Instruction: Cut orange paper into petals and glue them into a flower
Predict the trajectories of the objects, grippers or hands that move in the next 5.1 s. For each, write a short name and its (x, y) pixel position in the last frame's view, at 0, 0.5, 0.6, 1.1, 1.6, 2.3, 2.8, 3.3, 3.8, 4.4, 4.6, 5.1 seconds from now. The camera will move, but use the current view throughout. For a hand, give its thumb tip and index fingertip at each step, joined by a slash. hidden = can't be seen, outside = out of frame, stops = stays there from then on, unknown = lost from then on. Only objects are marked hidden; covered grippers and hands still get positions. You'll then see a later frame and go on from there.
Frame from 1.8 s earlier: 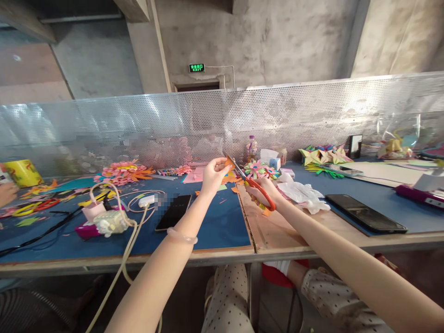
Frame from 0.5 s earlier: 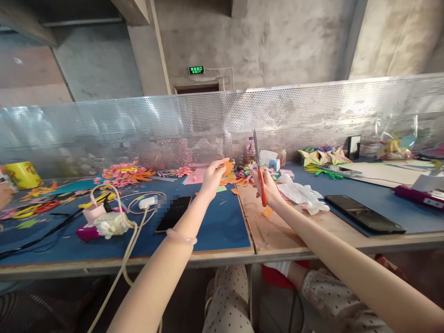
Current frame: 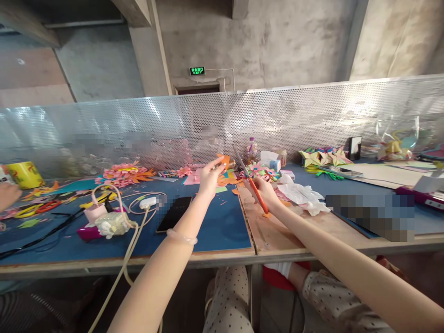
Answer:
left hand: (225, 165)/(223, 158) (226, 163)/(222, 156) (225, 163)/(221, 156) (225, 162)/(218, 154) (224, 160)/(218, 152) stops
right hand: (244, 182)/(253, 189) (242, 184)/(251, 193) (242, 184)/(250, 193) (238, 186)/(243, 194) stops

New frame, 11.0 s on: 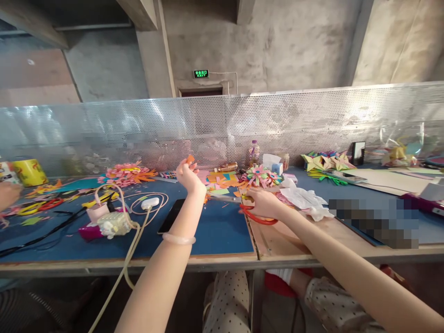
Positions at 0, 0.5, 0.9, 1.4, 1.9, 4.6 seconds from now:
scissors with red and yellow handles: (247, 209) (238, 225) stops
folded orange paper piece: (191, 161) (197, 169) (200, 171) (200, 172) (202, 172) (206, 173)
left hand: (188, 165)/(186, 160) (197, 170)/(195, 167) (200, 173)/(197, 170) (201, 174)/(198, 170) (202, 173)/(199, 171) (205, 173)/(203, 171)
right hand: (239, 212)/(247, 203) (238, 218)/(248, 215) (223, 199)/(214, 201) (215, 198)/(205, 201) (229, 196)/(219, 199) (239, 189)/(234, 190)

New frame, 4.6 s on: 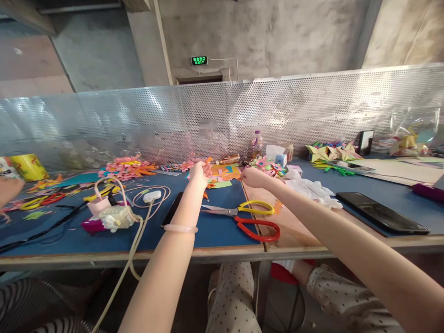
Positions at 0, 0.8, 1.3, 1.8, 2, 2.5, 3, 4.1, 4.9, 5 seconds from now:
folded orange paper piece: (207, 165) (209, 165) (209, 165) (216, 166) (224, 167) (232, 169) (229, 165) (232, 172) (236, 174) (237, 174)
left hand: (207, 165)/(205, 162) (208, 165)/(206, 162) (208, 164)/(206, 161) (215, 160)/(217, 160) (228, 168)/(227, 163) (234, 170)/(234, 168) (228, 165)/(227, 165) (229, 170)/(229, 167) (237, 176)/(236, 174) (236, 176)/(236, 173)
right hand: (242, 180)/(236, 181) (244, 184)/(238, 178) (246, 182)/(237, 177) (261, 179)/(260, 181) (258, 172)/(258, 178) (235, 170)/(233, 164) (232, 161)/(229, 168) (235, 172)/(235, 169) (238, 177)/(238, 179) (239, 178)/(237, 177)

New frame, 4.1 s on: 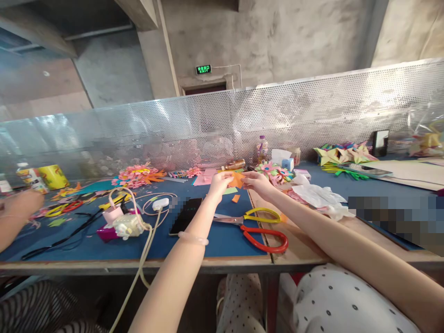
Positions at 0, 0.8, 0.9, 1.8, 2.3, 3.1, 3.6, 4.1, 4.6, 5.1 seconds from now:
folded orange paper piece: (237, 179) (242, 181) (243, 181) (244, 179) (244, 176) (245, 179) stops
left hand: (234, 177)/(234, 174) (242, 184)/(242, 181) (241, 183)/(241, 180) (247, 176)/(248, 178) (249, 180)/(247, 178) (249, 180)/(244, 179) (249, 180)/(245, 179) (247, 179)/(246, 176) stops
right hand: (241, 179)/(240, 176) (243, 185)/(244, 186) (245, 185)/(243, 184) (248, 179)/(246, 174) (250, 176)/(247, 175) (250, 177)/(251, 178) (249, 180)/(247, 182) stops

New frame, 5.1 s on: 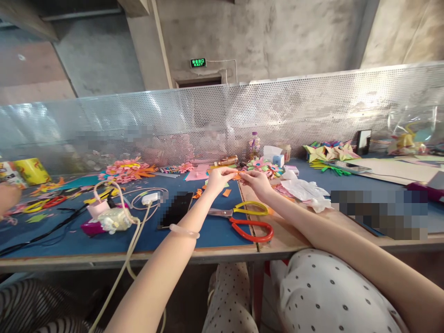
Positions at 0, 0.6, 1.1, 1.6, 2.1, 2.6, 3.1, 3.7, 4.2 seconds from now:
left hand: (238, 174)/(238, 172) (238, 176)/(239, 173) (240, 176)/(239, 173) (240, 179)/(239, 176) (241, 180)/(240, 177) (237, 177)/(237, 176) (244, 184)/(242, 178) (239, 178)/(238, 174) (237, 179)/(237, 176)
right hand: (240, 173)/(240, 177) (236, 178)/(237, 182) (238, 177)/(239, 182) (236, 184)/(237, 186) (235, 185)/(236, 186) (235, 183)/(237, 188) (238, 176)/(241, 184) (242, 178)/(240, 180) (242, 183)/(239, 180)

